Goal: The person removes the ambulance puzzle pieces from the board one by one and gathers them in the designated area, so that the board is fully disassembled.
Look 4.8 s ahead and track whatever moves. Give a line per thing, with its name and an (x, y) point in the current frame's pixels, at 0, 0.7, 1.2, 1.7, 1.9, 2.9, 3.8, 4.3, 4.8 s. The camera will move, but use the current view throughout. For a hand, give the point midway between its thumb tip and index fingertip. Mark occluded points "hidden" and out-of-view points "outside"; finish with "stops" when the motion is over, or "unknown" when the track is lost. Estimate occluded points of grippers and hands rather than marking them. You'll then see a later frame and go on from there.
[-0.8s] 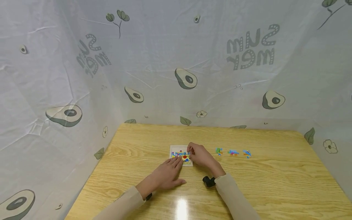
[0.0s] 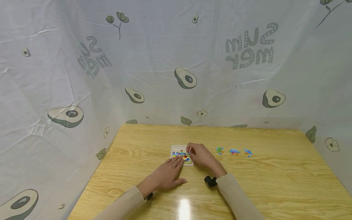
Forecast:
puzzle piece with red cross: (187, 155) (187, 155) (187, 152) (195, 142) (201, 141) (231, 150) (247, 162) (252, 163) (250, 162)
right hand: (192, 154) (192, 154) (193, 151) (200, 141) (206, 139) (237, 149) (254, 160) (259, 161) (258, 160)

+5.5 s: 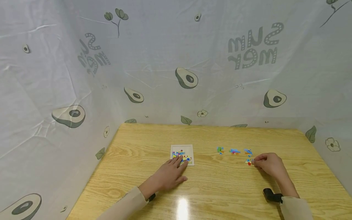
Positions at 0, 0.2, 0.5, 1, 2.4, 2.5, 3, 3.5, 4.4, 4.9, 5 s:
right hand: (256, 161) (257, 162) (256, 159) (241, 151) (186, 155) stops

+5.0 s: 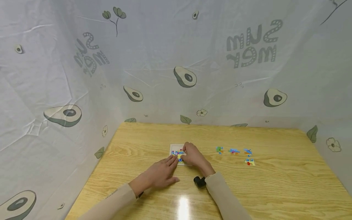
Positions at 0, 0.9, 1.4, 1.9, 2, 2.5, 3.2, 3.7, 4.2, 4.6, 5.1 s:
yellow puzzle piece with blue window and red siren: (181, 153) (181, 154) (181, 152) (186, 148) (188, 147) (200, 149) (219, 154) (228, 160) (234, 163) stops
right hand: (186, 154) (186, 153) (186, 150) (191, 146) (193, 145) (205, 146) (223, 153) (233, 158) (240, 160) stops

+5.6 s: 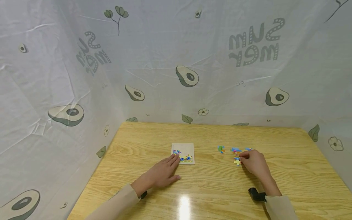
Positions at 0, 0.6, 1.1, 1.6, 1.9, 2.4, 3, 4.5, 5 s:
right hand: (243, 158) (243, 158) (243, 157) (240, 158) (240, 159) (240, 158) (236, 145) (183, 154) (182, 155)

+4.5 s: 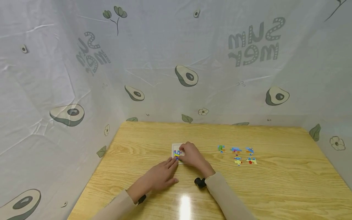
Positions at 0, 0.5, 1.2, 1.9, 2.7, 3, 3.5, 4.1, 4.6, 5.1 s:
puzzle piece with ambulance windshield: (177, 153) (177, 153) (177, 153) (177, 154) (177, 154) (177, 154) (177, 154) (177, 152) (185, 149) (193, 148)
right hand: (182, 154) (182, 155) (182, 155) (182, 154) (183, 154) (183, 154) (182, 153) (182, 151) (189, 146) (198, 145)

